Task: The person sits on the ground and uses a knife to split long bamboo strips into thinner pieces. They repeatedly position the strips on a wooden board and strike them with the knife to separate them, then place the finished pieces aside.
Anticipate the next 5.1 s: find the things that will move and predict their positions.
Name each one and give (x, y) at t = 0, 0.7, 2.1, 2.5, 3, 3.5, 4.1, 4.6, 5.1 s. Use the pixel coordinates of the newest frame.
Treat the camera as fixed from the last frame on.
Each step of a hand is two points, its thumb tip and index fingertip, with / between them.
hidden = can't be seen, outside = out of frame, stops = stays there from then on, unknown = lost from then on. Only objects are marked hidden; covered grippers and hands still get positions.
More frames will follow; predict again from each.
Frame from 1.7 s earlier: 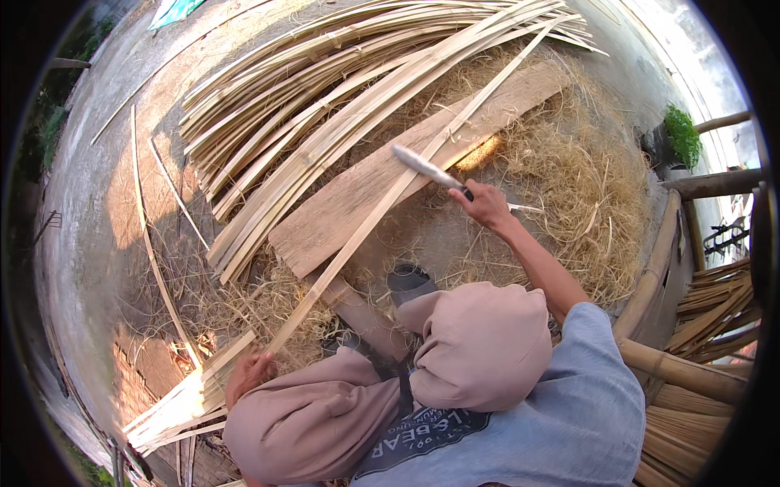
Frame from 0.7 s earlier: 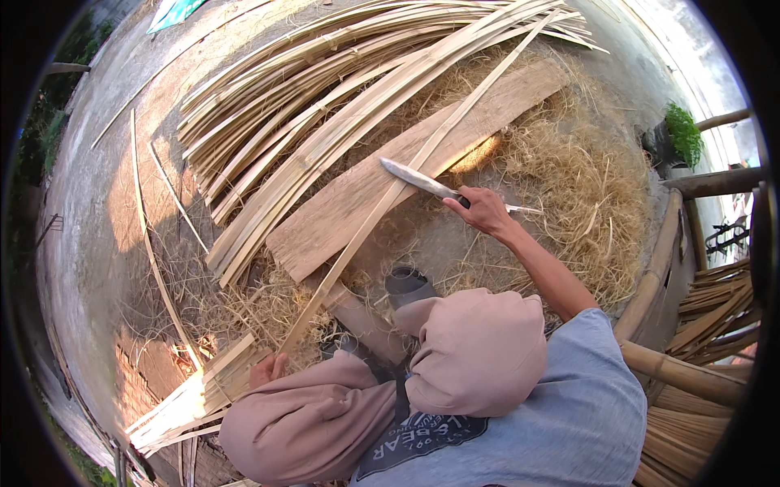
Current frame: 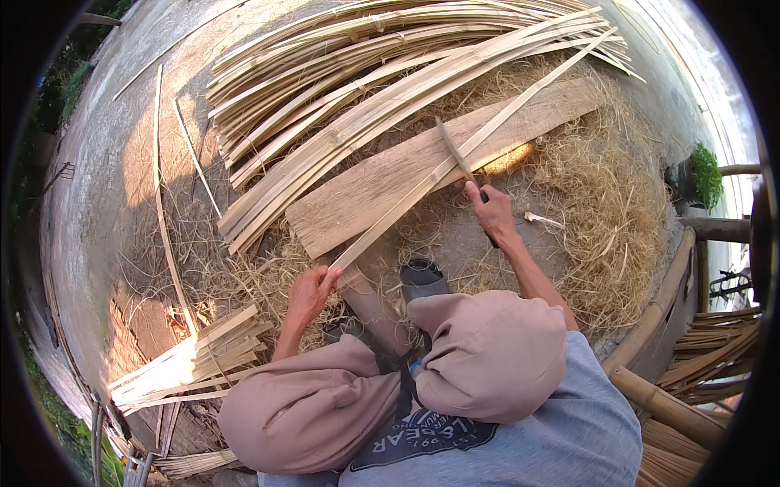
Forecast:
large knife with black handle: (464, 169) (431, 197) (413, 221) (410, 217) (485, 182) (362, 258) (353, 263) (419, 191) (392, 229)
long flat bamboo strip: (446, 167) (454, 155) (457, 157) (453, 153) (444, 149) (466, 142) (470, 135) stops
left hand: (338, 269)/(331, 287) (351, 261)/(341, 271) (355, 256)/(357, 257) (352, 260)/(354, 258) (345, 218)/(336, 196) (454, 163)/(441, 153) (470, 138)/(462, 141) (476, 143)/(463, 137) (474, 145)/(461, 139)
right hand: (473, 190)/(485, 210) (457, 208)/(474, 220) (445, 223)/(462, 229) (443, 225)/(462, 232) (485, 206)/(495, 218) (403, 281)/(403, 284) (388, 293)/(386, 267) (412, 262)/(411, 258) (409, 269)/(407, 263)

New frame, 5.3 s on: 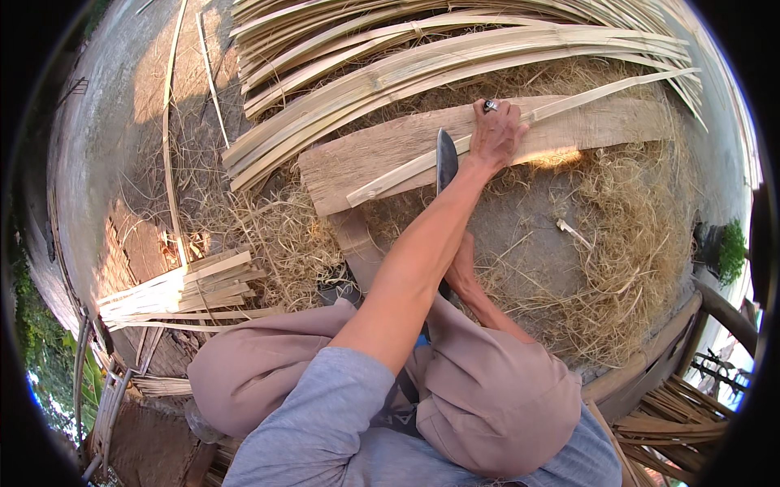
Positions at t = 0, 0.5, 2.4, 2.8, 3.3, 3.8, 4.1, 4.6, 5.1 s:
large knife with black handle: (446, 170) (457, 161) (377, 218) (347, 278) (553, 203) (447, 184) (515, 155) (532, 156) (458, 177)
long flat bamboo strip: (528, 118) (531, 110) (528, 107) (526, 111) (522, 122) (525, 132) (519, 139) (491, 156) (512, 133)
left hand: (528, 130)/(517, 119) (522, 119)/(512, 118) (522, 120)/(516, 104) (520, 122)/(514, 103) (396, 156)/(389, 141) (383, 209)/(372, 231) (370, 218)/(359, 242) (322, 244)/(316, 265) (356, 218)/(345, 236)
right hand: (416, 251)/(418, 240) (457, 219)/(451, 225) (405, 255)/(409, 232) (392, 275)/(394, 260) (534, 218)/(534, 216) (461, 219)/(479, 227) (514, 185)/(520, 208) (530, 183)/(537, 205) (467, 212)/(485, 219)

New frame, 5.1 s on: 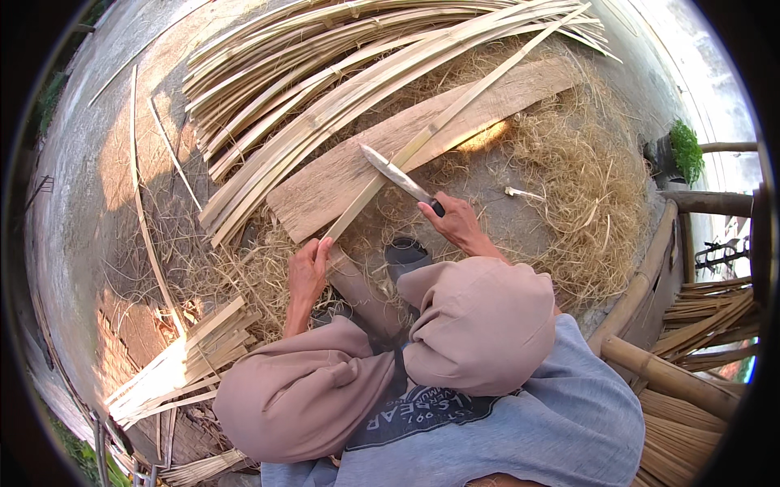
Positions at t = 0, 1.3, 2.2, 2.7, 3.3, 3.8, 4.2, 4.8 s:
large knife with black handle: (403, 181) (474, 140) (432, 161) (419, 176) (428, 161) (374, 234) (378, 228) (470, 140)
long flat bamboo strip: (434, 128) (410, 165) (420, 153) (414, 160) (400, 167) (397, 177) (401, 173) (406, 170)
left hand: (328, 239)/(322, 260) (299, 244)/(307, 262) (367, 217)/(352, 230) (308, 268)/(304, 285) (285, 299)/(283, 313) (334, 254)/(331, 243) (328, 255)/(325, 246) (291, 300)/(286, 282)
right hand: (420, 207)/(439, 209) (472, 148)/(479, 175) (439, 182)/(448, 200) (436, 198)/(454, 208) (459, 162)/(478, 172) (404, 242)/(425, 239) (413, 227)/(433, 230) (473, 159)/(485, 179)

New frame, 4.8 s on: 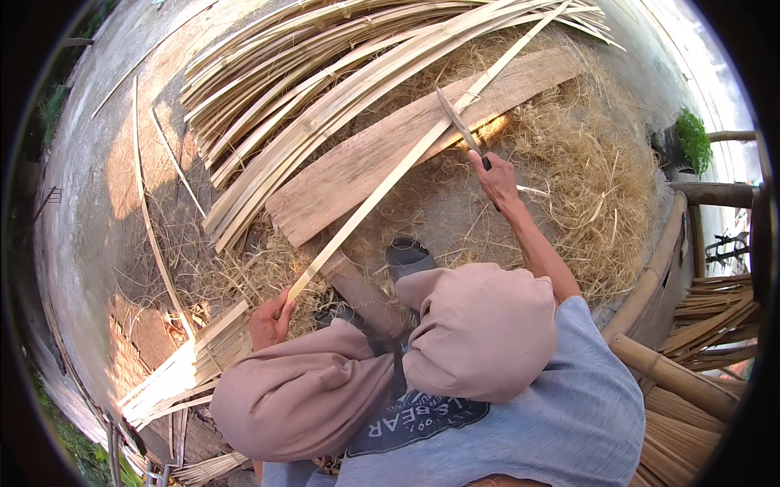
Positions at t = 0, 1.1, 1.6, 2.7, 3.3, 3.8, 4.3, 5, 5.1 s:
large knife with black handle: (467, 135) (420, 171) (481, 130) (509, 121) (428, 142) (486, 100) (422, 171) (455, 130) (507, 116)
long flat bamboo strip: (400, 170) (391, 181) (399, 168) (387, 186) (382, 180) (365, 194) (372, 196) (363, 198) (365, 195)
left hand: (292, 304)/(287, 287) (311, 277)/(305, 295) (306, 272)/(300, 294) (284, 305)/(285, 322) (319, 267)/(313, 272) (298, 286)/(287, 269) (332, 253)/(327, 237) (285, 300)/(280, 283) (282, 301)/(274, 284)
right hand: (469, 154)/(485, 174) (436, 192)/(457, 198) (472, 148)/(486, 165) (501, 131)/(510, 154) (442, 165)/(464, 177) (489, 115)/(501, 135) (427, 205)/(447, 209) (463, 154)/(480, 171) (506, 126)/(515, 150)

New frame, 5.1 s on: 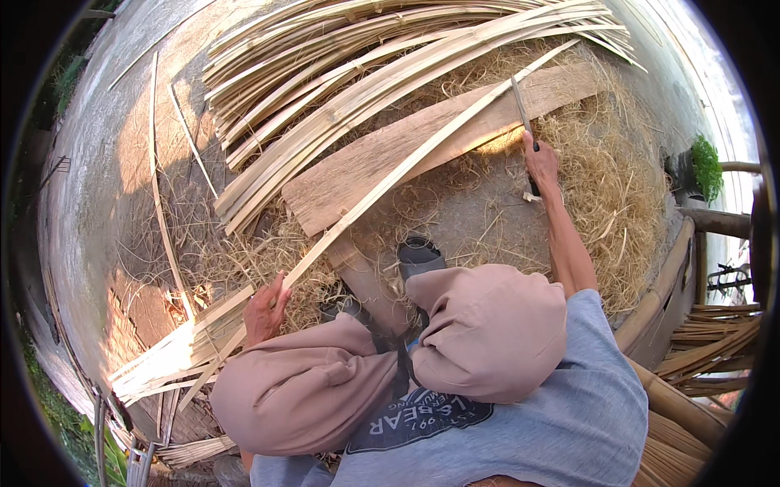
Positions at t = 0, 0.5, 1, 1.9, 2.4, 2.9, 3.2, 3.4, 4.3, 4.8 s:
large knife with black handle: (525, 124) (406, 191) (462, 137) (402, 189) (436, 167) (494, 124) (416, 166) (495, 134) (473, 137) (486, 129)
long flat bamboo strip: (379, 191) (371, 198) (380, 189) (375, 200) (373, 201) (360, 210) (363, 204) (363, 210) (364, 216) (357, 222)
left hand: (288, 292)/(280, 274) (341, 240)/(328, 253) (335, 244)/(323, 257) (348, 246)/(336, 227) (313, 267)/(311, 255) (279, 306)/(271, 287) (329, 243)/(323, 269) (303, 260)/(293, 290) (305, 287)/(293, 301) (281, 310)/(278, 326)
right hand: (524, 134)/(530, 158) (425, 218)/(448, 218) (466, 157)/(479, 172) (417, 217)/(436, 224) (454, 189)/(473, 201) (499, 143)/(512, 161) (435, 184)/(453, 195) (496, 156)/(509, 176) (472, 167)/(488, 184) (496, 145)/(506, 170)

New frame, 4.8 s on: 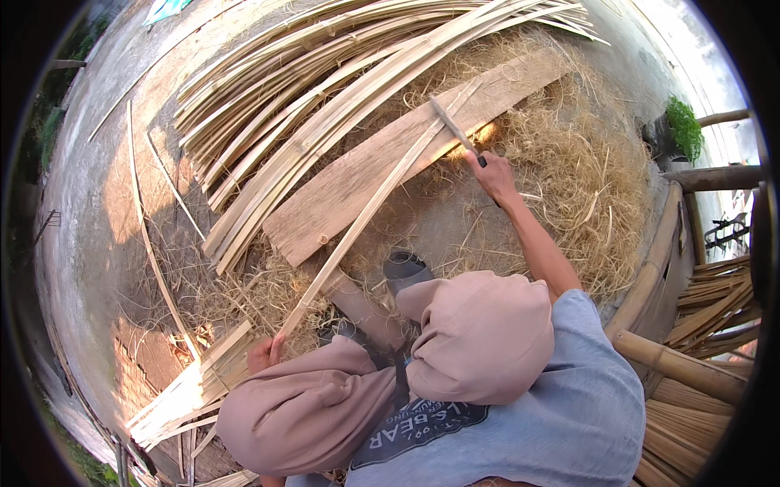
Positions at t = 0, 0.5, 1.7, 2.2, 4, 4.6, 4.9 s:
large knife with black handle: (459, 135) (487, 123) (485, 138) (506, 128) (386, 210) (425, 143) (444, 144)
long flat bamboo strip: (345, 243) (348, 241) (350, 246) (353, 245) (342, 246) (330, 241) (327, 253)
left hand: (280, 336)/(280, 352) (272, 337)/(272, 358) (272, 346)/(270, 371) (276, 336)/(272, 360) (311, 292)/(309, 310) (273, 332)/(273, 351) (282, 316)/(280, 321)
right hand: (470, 150)/(484, 172) (485, 135)/(496, 154) (476, 162)/(491, 179) (503, 135)/(512, 159) (413, 213)/(436, 219) (448, 157)/(468, 171) (443, 153)/(457, 176)

